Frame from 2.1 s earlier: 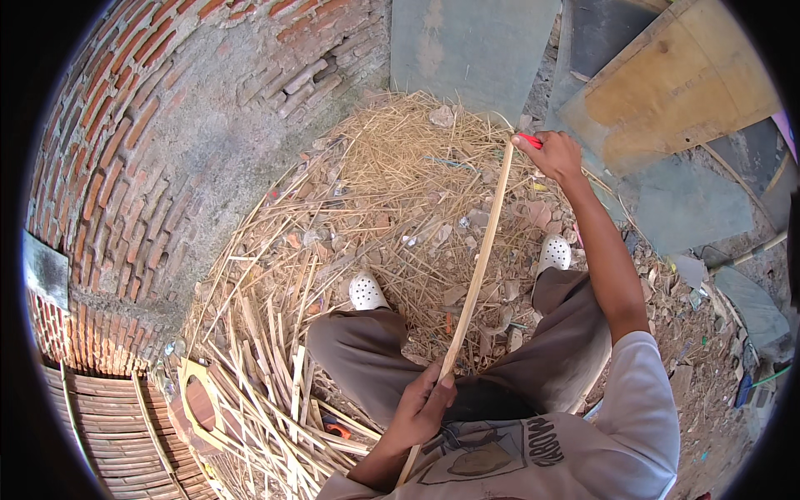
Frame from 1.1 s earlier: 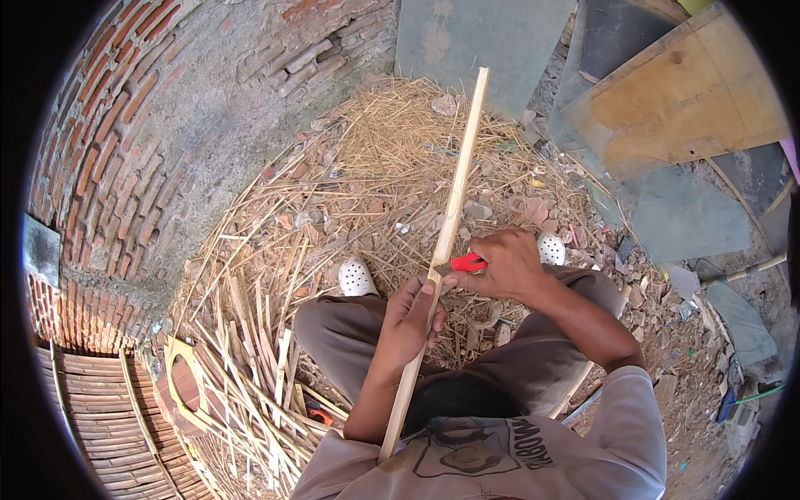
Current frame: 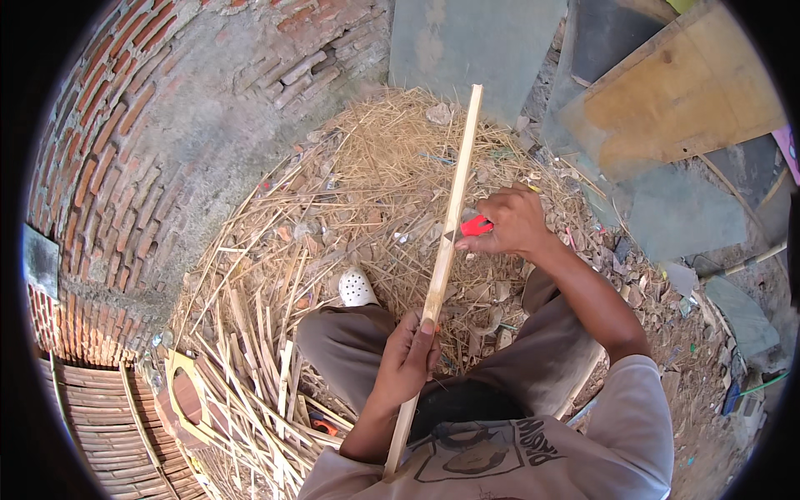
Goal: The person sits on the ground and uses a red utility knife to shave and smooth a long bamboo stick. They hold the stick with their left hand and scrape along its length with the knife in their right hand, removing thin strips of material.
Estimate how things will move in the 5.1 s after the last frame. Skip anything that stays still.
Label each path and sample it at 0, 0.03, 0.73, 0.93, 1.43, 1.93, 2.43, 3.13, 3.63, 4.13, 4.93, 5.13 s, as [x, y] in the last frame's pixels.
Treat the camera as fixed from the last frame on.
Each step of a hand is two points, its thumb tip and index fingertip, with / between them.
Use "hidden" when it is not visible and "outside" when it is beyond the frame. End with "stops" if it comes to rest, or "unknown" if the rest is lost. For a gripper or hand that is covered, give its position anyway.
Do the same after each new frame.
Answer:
long bamboo stick: [439, 281] [438, 280] [437, 296] [426, 273] [430, 264] [433, 272] [451, 288] [425, 279] [429, 269] stops
red utility knife: [475, 226] [475, 224] [541, 166] [479, 252] [462, 243] [467, 232] [502, 167] [481, 246] [454, 268] [458, 254] [464, 272] [456, 282]
left hand: [430, 320]/[443, 319] [429, 320]/[443, 319] [425, 346]/[437, 346] [421, 308]/[432, 309] [427, 304]/[440, 304] [424, 324]/[437, 319] [435, 350]/[446, 346] [420, 315]/[431, 313] [426, 303]/[433, 302] [422, 314]/[434, 310] [427, 326]/[435, 323] [425, 320]/[432, 316]
right hand: [460, 247]/[492, 221] [460, 247]/[491, 220] [517, 164]/[540, 184] [462, 269]/[491, 252] [450, 252]/[482, 233] [452, 247]/[484, 232] [484, 173]/[513, 175] [464, 257]/[494, 246] [441, 289]/[473, 264] [443, 269]/[475, 250] [447, 293]/[477, 273] [442, 299]/[474, 276]

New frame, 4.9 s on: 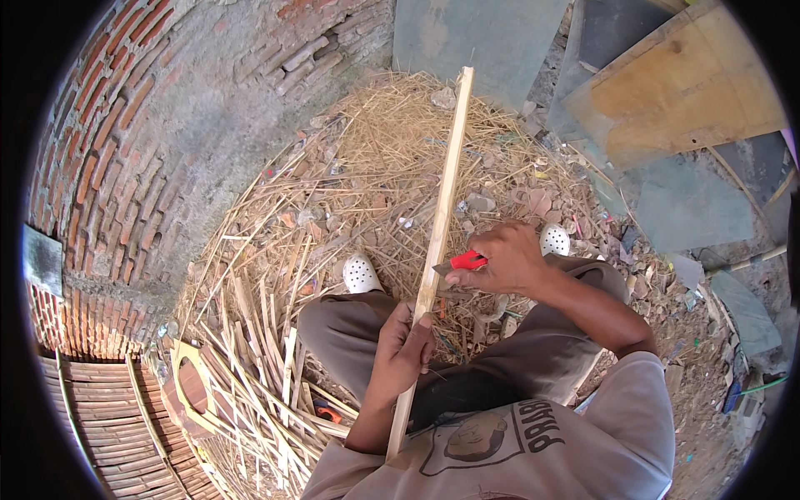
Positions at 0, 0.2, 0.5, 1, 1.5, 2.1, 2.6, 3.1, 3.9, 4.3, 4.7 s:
long bamboo stick: [434, 264] [432, 260] [434, 261] [430, 258] [425, 255] [433, 264] [427, 256] [434, 259] [505, 309] [443, 278] [459, 291]
red utility knife: [468, 261] [459, 271] [468, 234] [452, 274] [453, 256] [461, 261] [460, 240] [478, 192] [579, 134] [513, 189] [526, 139]
left hand: [429, 316]/[437, 313] [427, 310]/[434, 306] [428, 318]/[437, 315] [427, 305]/[434, 302] [420, 301]/[432, 296] [427, 317]/[434, 316] [422, 313]/[433, 306] [424, 328]/[433, 321] [453, 404]/[460, 394] [428, 370]/[434, 360] [436, 387]/[441, 378]
right hand: [450, 282]/[481, 261] [444, 288]/[477, 265] [451, 254]/[484, 240] [437, 298]/[474, 274] [439, 281]/[474, 253] [446, 275]/[480, 254] [445, 262]/[480, 236] [456, 212]/[494, 196] [562, 118]/[577, 150] [500, 196]/[525, 188] [509, 146]/[533, 153]

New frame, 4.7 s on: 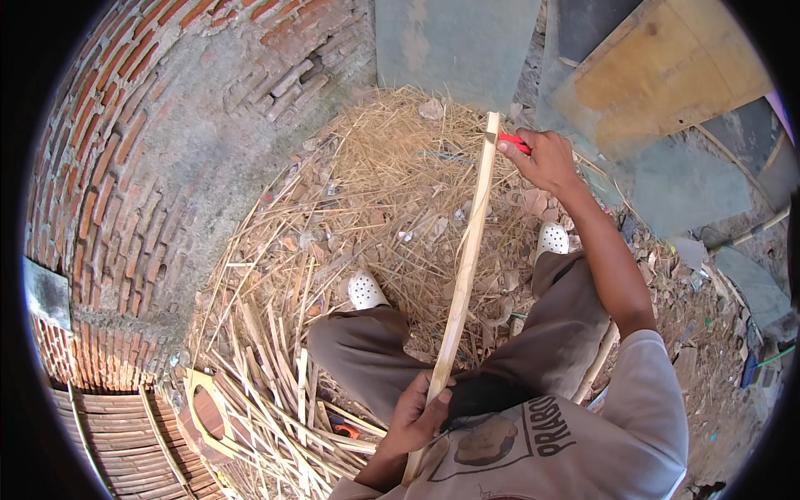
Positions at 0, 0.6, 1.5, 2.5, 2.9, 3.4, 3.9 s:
long bamboo stick: [461, 297] [424, 289] [427, 266] [443, 279] [436, 279] [470, 299] [447, 282]
red utility knife: [514, 142] [522, 168] [455, 223] [472, 223] [470, 190] [528, 126] [486, 204]
left hand: [446, 392]/[451, 384] [424, 349]/[433, 341] [427, 319]/[435, 306] [437, 355]/[445, 344] [432, 359]/[439, 349] [449, 394]/[457, 383] [441, 378]/[446, 365]
right hand: [498, 151]/[523, 156] [505, 176]/[536, 187] [438, 247]/[471, 226] [459, 243]/[492, 223] [452, 211]/[485, 196] [501, 123]/[529, 143] [468, 220]/[502, 208]

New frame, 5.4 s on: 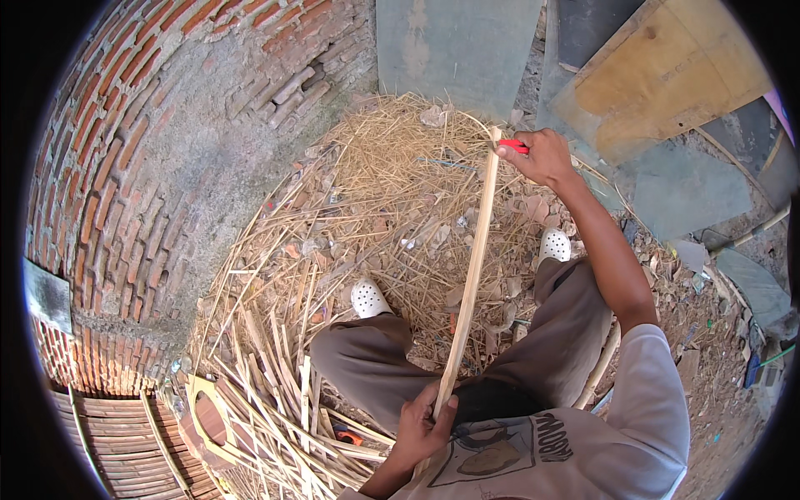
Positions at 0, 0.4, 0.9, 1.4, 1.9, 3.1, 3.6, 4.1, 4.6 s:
long bamboo stick: [468, 307] [432, 305] [434, 282] [428, 275] [438, 293] [503, 318] [422, 278] [426, 277] [437, 286]
red utility knife: [512, 146] [545, 153] [456, 290] [457, 252] [464, 250] [560, 134] [447, 289] [456, 242] [459, 252]
left hand: [454, 400]/[454, 387] [434, 387]/[442, 380] [437, 334]/[442, 330] [432, 336]/[439, 328] [438, 357]/[445, 349] [467, 418]/[472, 407] [426, 324]/[434, 312] [431, 336]/[431, 316] [440, 345]/[437, 326]
right hand: [497, 147]/[523, 154] [522, 152]/[548, 173] [446, 309]/[475, 279] [444, 279]/[474, 253] [448, 257]/[479, 235] [535, 120]/[557, 149] [441, 307]/[466, 279] [440, 272]/[473, 247] [443, 264]/[476, 241]

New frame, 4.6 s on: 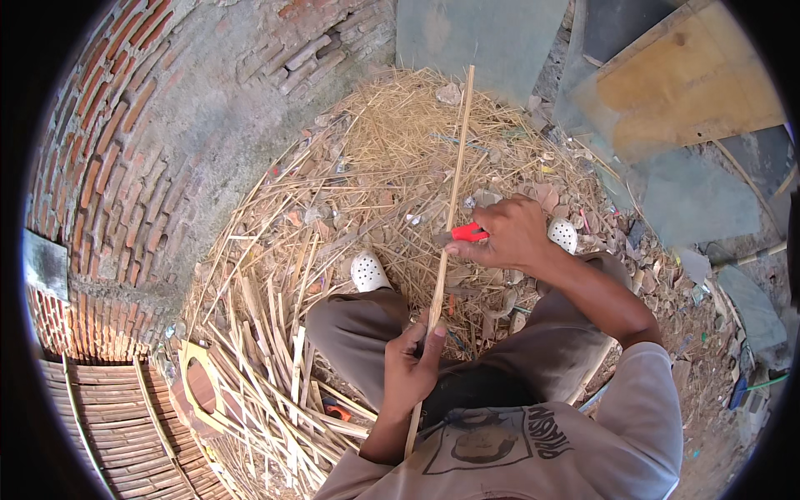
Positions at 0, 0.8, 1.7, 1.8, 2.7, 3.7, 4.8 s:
long bamboo stick: [442, 265] [430, 259] [440, 263] [444, 264] [441, 288] [427, 256] [474, 288]
red utility knife: [468, 232] [457, 262] [475, 193] [481, 183] [546, 154] [456, 241] [536, 123]
left hand: [441, 327]/[439, 307] [433, 317]/[429, 296] [435, 334]/[439, 318] [436, 335]/[440, 319] [423, 355]/[444, 351] [416, 302]/[438, 307] [438, 365]/[458, 374]
right hand: [450, 243]/[486, 223] [444, 281]/[475, 255] [460, 203]/[494, 193] [461, 198]/[496, 189] [523, 150]/[553, 173] [443, 262]/[478, 239] [516, 122]/[543, 140]

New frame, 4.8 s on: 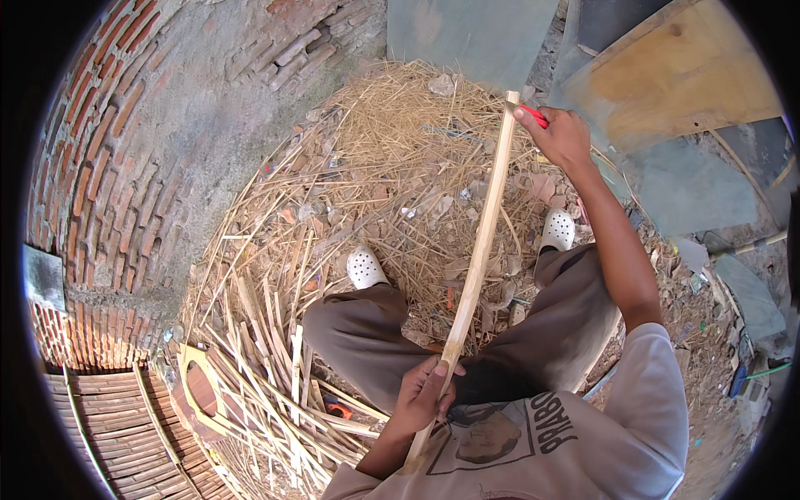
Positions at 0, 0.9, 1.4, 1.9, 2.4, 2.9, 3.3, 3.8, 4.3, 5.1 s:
long bamboo stick: [474, 284] [450, 280] [453, 283] [455, 300] [424, 262] [426, 256] [435, 261] [471, 288] [430, 266] [433, 262]
red utility knife: [532, 115] [492, 196] [504, 152] [569, 122] [455, 263] [461, 214] [473, 204] [572, 118] [465, 241] [470, 213]
left hand: [440, 364]/[460, 372] [429, 362]/[446, 366] [429, 371]/[448, 375] [429, 380]/[447, 388] [408, 290]/[432, 308] [410, 296]/[432, 316] [418, 310]/[441, 332] [432, 370]/[450, 389] [417, 307]/[434, 325] [418, 315]/[436, 337]
right hand: [513, 114]/[540, 132] [473, 213]/[507, 201] [486, 152]/[519, 157] [550, 110]/[566, 140] [441, 288]/[468, 261] [445, 242]/[476, 222] [453, 212]/[486, 194] [546, 103]/[562, 132] [448, 263]/[478, 242] [450, 236]/[486, 217]

